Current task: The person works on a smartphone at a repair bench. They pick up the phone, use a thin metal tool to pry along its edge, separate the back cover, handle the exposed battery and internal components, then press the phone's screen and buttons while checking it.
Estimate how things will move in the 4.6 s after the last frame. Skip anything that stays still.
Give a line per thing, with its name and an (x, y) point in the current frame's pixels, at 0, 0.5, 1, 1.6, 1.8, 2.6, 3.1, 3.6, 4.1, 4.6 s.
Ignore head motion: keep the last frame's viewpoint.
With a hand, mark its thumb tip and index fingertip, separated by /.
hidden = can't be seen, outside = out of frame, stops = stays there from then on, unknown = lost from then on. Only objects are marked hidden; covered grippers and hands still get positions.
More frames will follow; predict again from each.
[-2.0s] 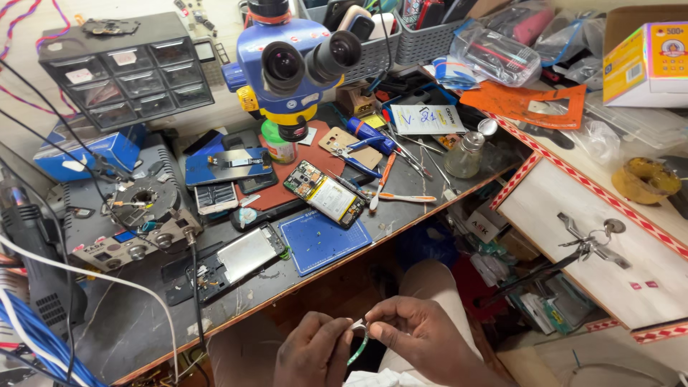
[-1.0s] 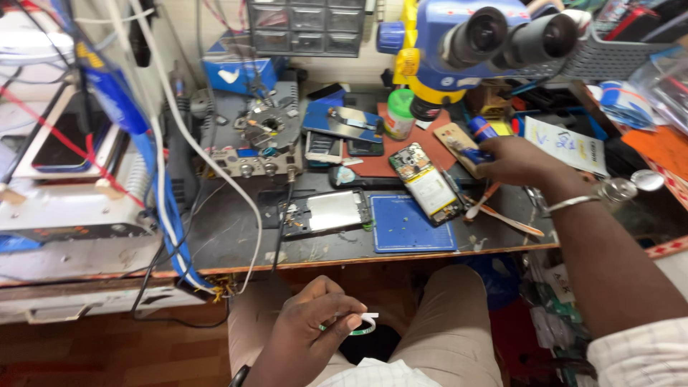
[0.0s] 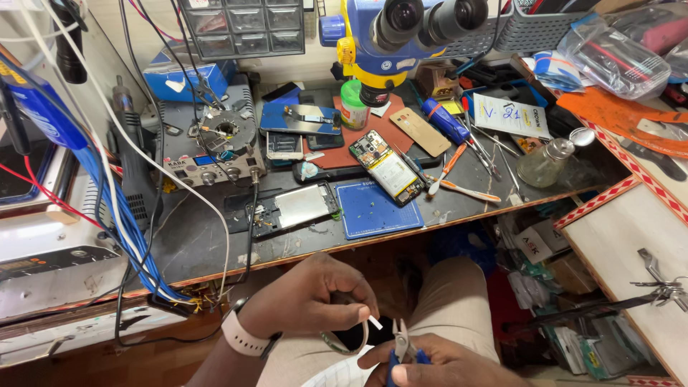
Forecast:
white cable with green marking: (360, 344) (346, 329) (346, 331) (345, 329) (346, 330) (349, 281) (364, 272) (369, 304) (389, 316) (391, 327)
blue-handled cutting pliers: (402, 350) (389, 341) (388, 338) (390, 337) (392, 339) (402, 333) (489, 159) (470, 154) (487, 166) (487, 166)
left hand: (362, 315)/(368, 314) (362, 303)/(362, 299) (362, 307)/(363, 304) (363, 307)/(361, 305) (364, 314)/(362, 307) (351, 271)/(360, 263) (352, 272)/(354, 263) (334, 258)/(337, 260) (357, 276)/(362, 277) (364, 286)/(367, 285)
right hand: (401, 369)/(375, 370) (385, 371)/(374, 379) (385, 365)/(380, 385) (380, 363)/(404, 381) (375, 365)/(411, 378) (386, 362)/(418, 376) (471, 161)/(501, 158) (455, 155)/(485, 142) (378, 276)/(370, 263) (378, 283)/(372, 278)

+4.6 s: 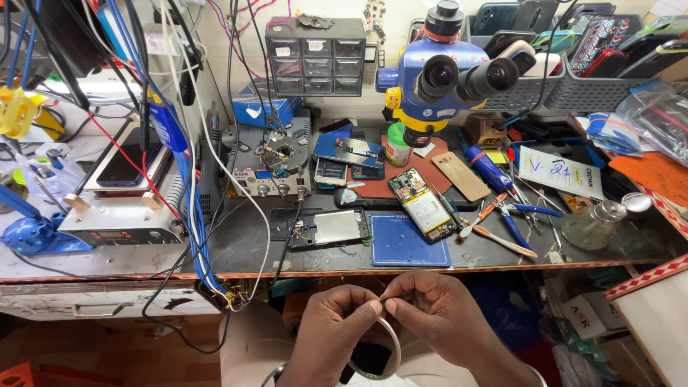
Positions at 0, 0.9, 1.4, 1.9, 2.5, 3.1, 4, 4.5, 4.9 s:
white cable with green marking: (397, 350) (383, 326) (359, 294) (382, 330) (384, 329) (382, 336) (369, 346) (138, 316) hidden
thin metal wire strand: hidden (384, 299) hidden hidden hidden (385, 296) (398, 291) (403, 288) (425, 259)
left hand: (377, 306)/(381, 306) (375, 307)/(372, 300) (377, 323)/(379, 302) (375, 306)/(372, 305) (378, 302)/(375, 307) (379, 303)/(377, 301) (353, 304)/(355, 309) (95, 283)/(73, 269) unknown
right hand: (391, 305)/(387, 301) (400, 304)/(395, 299) (395, 305)/(388, 306) (389, 307)/(381, 292) (387, 302)/(387, 299) (391, 304)/(395, 301) (400, 327)/(406, 322) (407, 295)/(407, 292) (427, 265)/(428, 261)

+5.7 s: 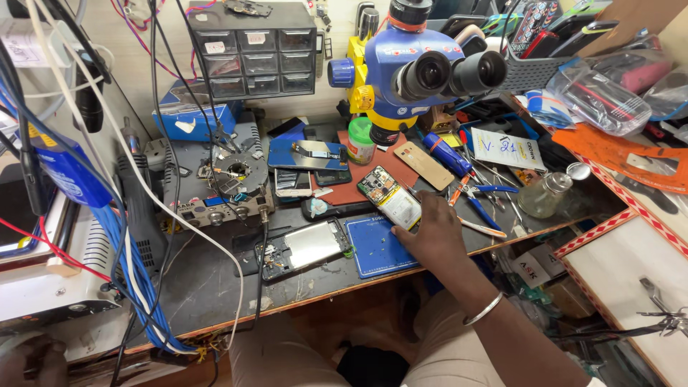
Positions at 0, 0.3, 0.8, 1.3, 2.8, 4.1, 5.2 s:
black smartphone with exposed battery: (393, 202) (394, 201) (399, 196) (403, 269) (408, 325) (409, 327) (417, 325)
left hand: (66, 314)/(55, 316) (51, 313)/(46, 308) (121, 322)/(93, 309) (395, 301)/(374, 252) (429, 347)/(395, 283) (428, 362)/(403, 285) (430, 349)/(398, 287)
right hand: (396, 231)/(421, 194) (394, 232)/(421, 190) (399, 223)/(432, 187) (418, 305)/(421, 266) (434, 332)/(435, 327) (440, 325)/(434, 300) (438, 333)/(439, 319)

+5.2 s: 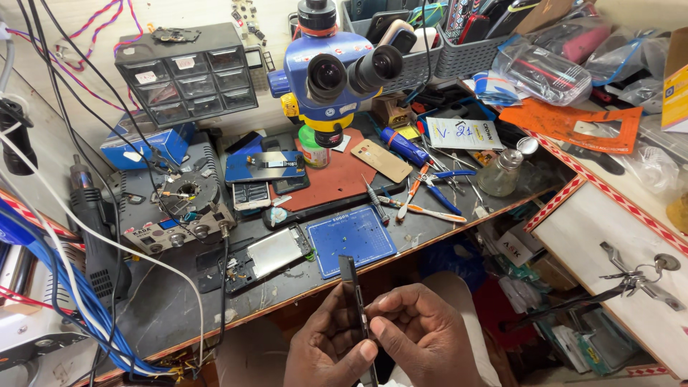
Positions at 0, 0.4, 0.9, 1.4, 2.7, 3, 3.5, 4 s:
black smartphone with exposed battery: (358, 317) (355, 312) (354, 313) (356, 312) (361, 308) (362, 305) stops
left hand: (369, 339)/(348, 282) (384, 337)/(334, 276) (385, 333)/(325, 273) (387, 334)/(328, 270) (396, 332)/(341, 269) (396, 328)/(341, 267) (393, 324)/(337, 266) (395, 321)/(337, 266)
right hand: (380, 322)/(382, 308) (382, 320)/(384, 310) (384, 319)/(386, 313) (385, 316)/(387, 312) (391, 311)/(396, 293) (389, 309)/(393, 294) (389, 304)/(392, 292) (393, 308)/(396, 279)

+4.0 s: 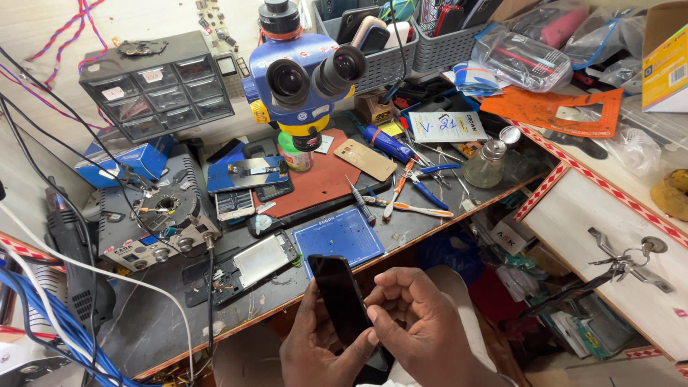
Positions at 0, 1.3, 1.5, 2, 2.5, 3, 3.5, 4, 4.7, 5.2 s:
left hand: (378, 325)/(320, 272) (380, 329)/(319, 272) (380, 330)/(321, 272) (380, 336)/(320, 276) (370, 338)/(318, 280) (372, 342)/(311, 287) (373, 341)/(311, 287) (372, 339)/(311, 288) (379, 345)/(315, 286) (374, 341)/(315, 283)
right hand: (375, 312)/(378, 283) (378, 311)/(377, 294) (378, 311)/(377, 295) (374, 314)/(375, 294) (373, 338)/(374, 327) (371, 345)/(381, 338) (373, 344)/(381, 339) (370, 343)/(378, 337) (384, 339)/(380, 332) (385, 339)/(375, 328)

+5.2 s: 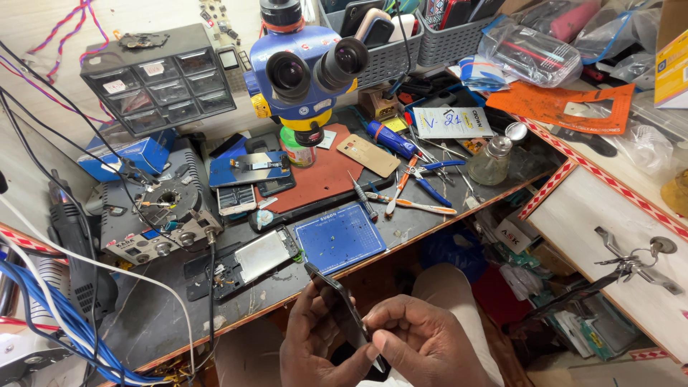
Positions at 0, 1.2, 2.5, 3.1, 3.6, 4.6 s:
black smartphone with exposed battery: (345, 314) (369, 333) (361, 332) (342, 318) (333, 316) (306, 263)
thin metal wire strand: hidden hidden hidden (442, 231) (460, 211) hidden
left hand: (374, 339)/(315, 279) (382, 344)/(367, 309) (381, 347)/(362, 306) (337, 328)/(339, 300) (315, 314)/(340, 299) (295, 267)/(314, 248)
right hand: (385, 337)/(374, 325) (383, 331)/(385, 316) (377, 330)/(377, 313) (449, 231)/(450, 225) (464, 197)/(470, 187) (472, 187)/(477, 184)

